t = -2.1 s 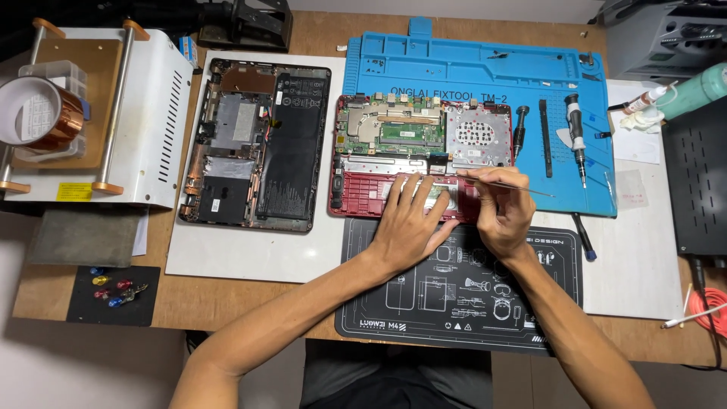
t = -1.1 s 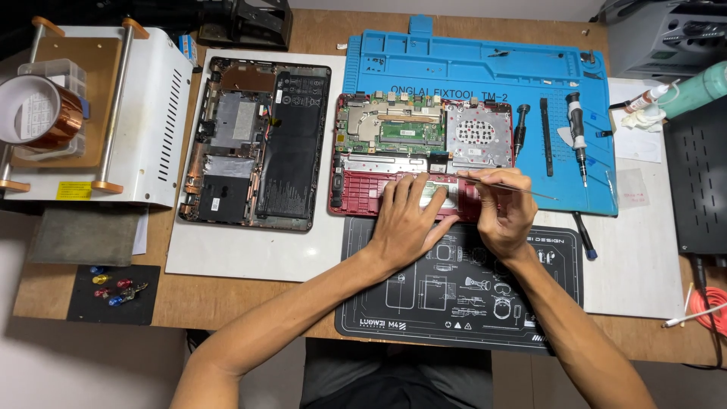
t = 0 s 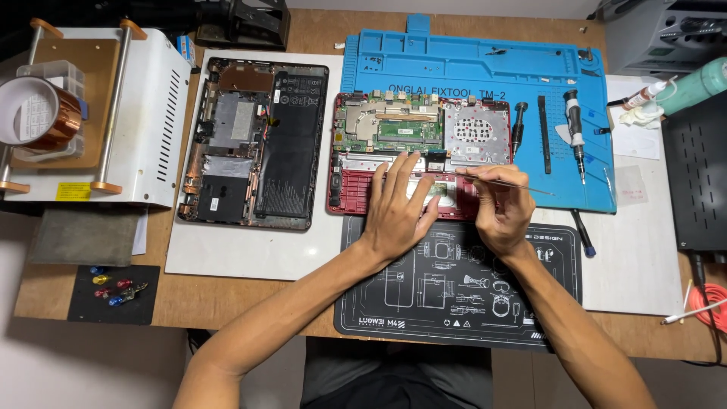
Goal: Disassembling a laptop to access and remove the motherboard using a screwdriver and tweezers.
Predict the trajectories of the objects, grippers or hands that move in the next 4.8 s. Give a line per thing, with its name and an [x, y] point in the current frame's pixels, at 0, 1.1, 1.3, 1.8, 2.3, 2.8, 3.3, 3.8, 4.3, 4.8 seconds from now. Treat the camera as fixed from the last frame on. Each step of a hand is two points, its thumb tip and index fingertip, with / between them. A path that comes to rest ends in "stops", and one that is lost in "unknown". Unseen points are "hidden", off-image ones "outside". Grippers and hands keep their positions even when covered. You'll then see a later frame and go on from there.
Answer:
metal tweezers: [495, 182] [494, 182] [494, 182] [494, 182] [493, 182] [493, 182] [494, 182] [496, 181] [510, 178] [423, 174]
left hand: [435, 197]/[431, 180] [435, 197]/[431, 168] [435, 196]/[431, 167] [435, 197]/[431, 168] [434, 197]/[431, 168] [435, 197]/[431, 168] [434, 197]/[432, 169] [403, 185]/[402, 170] [369, 169]/[374, 157] [366, 169]/[373, 158]
right hand: [478, 177]/[484, 178] [476, 177]/[484, 177] [476, 176]/[484, 177] [477, 176]/[483, 177] [477, 176]/[483, 177] [476, 177]/[483, 177] [475, 176]/[483, 177] [477, 176]/[484, 177] [483, 174]/[491, 172] [408, 171]/[404, 167]

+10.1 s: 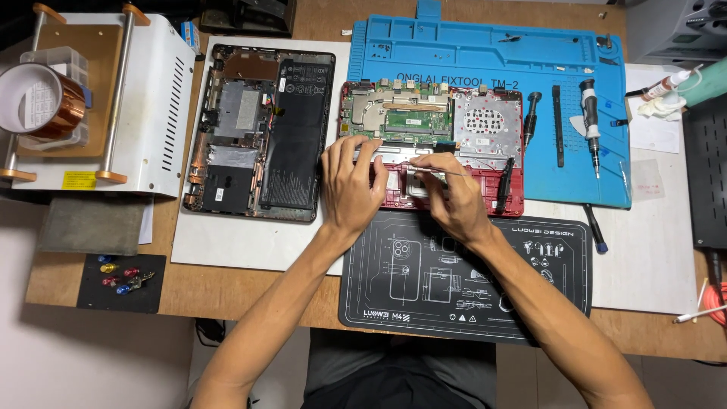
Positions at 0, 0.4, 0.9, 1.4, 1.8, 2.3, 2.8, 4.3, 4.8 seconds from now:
left hand: [377, 158]/[381, 145] [377, 159]/[381, 146] [377, 159]/[381, 145] [377, 160]/[383, 150] [378, 161]/[383, 156] [381, 165]/[381, 164] [379, 162]/[381, 163] [367, 169]/[376, 159] [336, 156]/[351, 149]
right hand: [422, 174]/[421, 167] [418, 173]/[414, 170] [421, 173]/[418, 173] [421, 173]/[418, 174] [423, 173]/[420, 174] [421, 172]/[419, 173] [417, 173]/[414, 172] [419, 174]/[416, 175] [412, 178]/[409, 178]

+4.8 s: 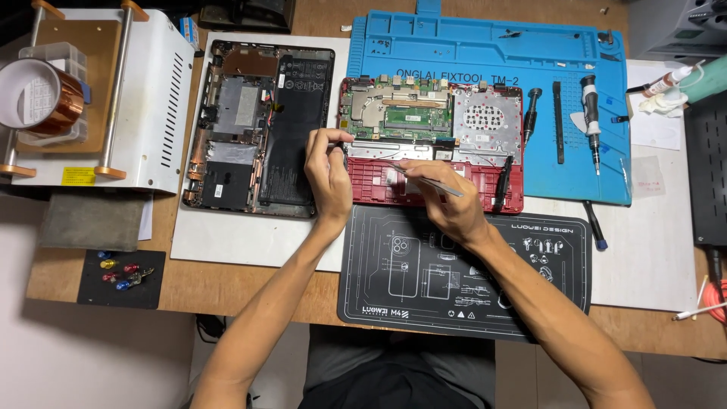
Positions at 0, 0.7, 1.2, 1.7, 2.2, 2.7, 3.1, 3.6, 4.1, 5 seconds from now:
metal tweezers: [426, 180] [415, 179] [414, 178] [422, 177] [422, 177] [421, 176] [421, 176] [418, 173] [430, 171] [437, 164]
left hand: [335, 153]/[349, 146] [341, 150]/[353, 148] [342, 150]/[355, 147] [342, 149]/[354, 148] [342, 150]/[355, 148] [342, 149]/[354, 148] [342, 149]/[355, 148] [338, 147]/[353, 146] [332, 138]/[350, 143] [337, 139]/[352, 144]
right hand: [410, 175]/[408, 175] [405, 181]/[400, 174] [407, 178]/[402, 175] [406, 179]/[404, 175] [405, 178]/[405, 172] [405, 176]/[404, 170] [405, 175]/[405, 169] [411, 173]/[407, 170] [410, 171]/[409, 169] [415, 168]/[415, 162]

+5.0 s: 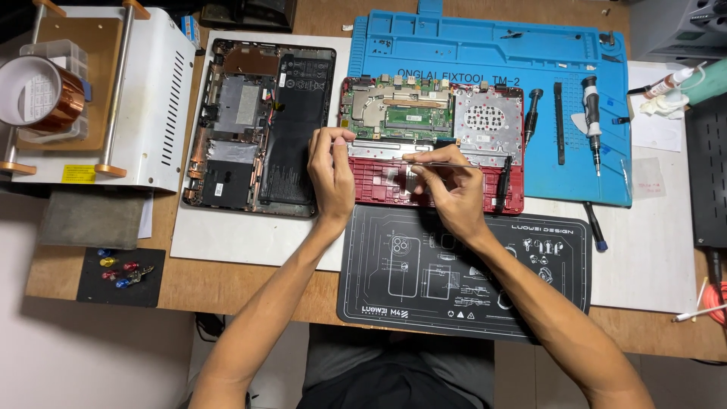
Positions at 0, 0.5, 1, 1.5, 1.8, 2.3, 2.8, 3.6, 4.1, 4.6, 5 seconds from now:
metal tweezers: [437, 164] [437, 163] [431, 164] [429, 165] [430, 165] [429, 166] [425, 170] [431, 186] [420, 189] [435, 184] [443, 181]
black laptop speaker with red wire: [503, 184] [503, 184] [503, 184] [503, 184] [503, 184] [503, 184] [503, 184] [503, 184] [503, 184] [481, 165] [463, 150]
left hand: [337, 138]/[353, 143] [340, 143]/[349, 138] [351, 154]/[354, 132] [356, 152]/[356, 128] [349, 150]/[356, 131] [346, 156]/[359, 135] [346, 154]/[365, 136] [358, 148]/[366, 134] [341, 145]/[354, 135] [312, 157]/[319, 141] [324, 155]/[328, 138]
right hand: [415, 168]/[416, 161] [419, 166]/[419, 161] [416, 168]/[417, 158] [413, 170]/[413, 159] [412, 170]/[411, 159] [412, 168]/[412, 159] [410, 172]/[410, 163] [423, 189]/[420, 186] [419, 168]/[422, 156] [433, 159]/[435, 156] [441, 157]/[441, 157]

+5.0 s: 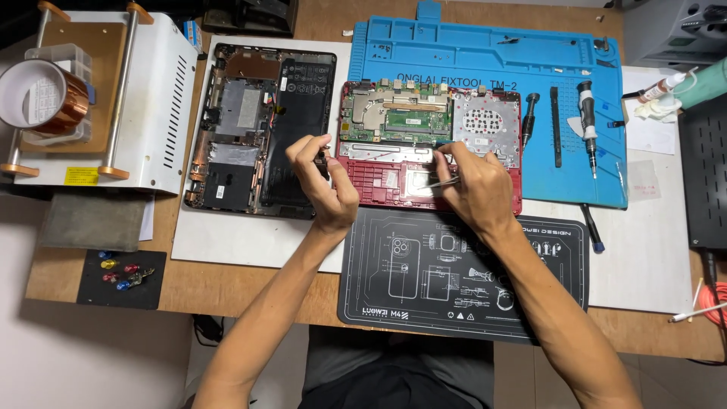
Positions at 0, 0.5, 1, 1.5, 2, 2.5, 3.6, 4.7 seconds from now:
metal tweezers: [444, 183] [450, 228] [435, 246] [427, 264] [423, 261] [420, 257] stops
black laptop speaker with red wire: [466, 152] [443, 134] [422, 160] [384, 173] [377, 172] hidden [371, 177] [372, 178]
left hand: [328, 157]/[333, 140] [363, 157]/[378, 137] [401, 173]/[396, 146] [402, 169]/[394, 147] [392, 161]/[391, 142] [379, 160]/[387, 144] [388, 162]/[387, 150] [391, 163]/[389, 159]
right hand: [442, 159]/[443, 159] [446, 178]/[444, 174] [422, 198]/[415, 192] [414, 219]/[401, 211] [406, 215]/[395, 208] [408, 211]/[394, 205] [405, 209]/[393, 204] [401, 208]/[392, 205]

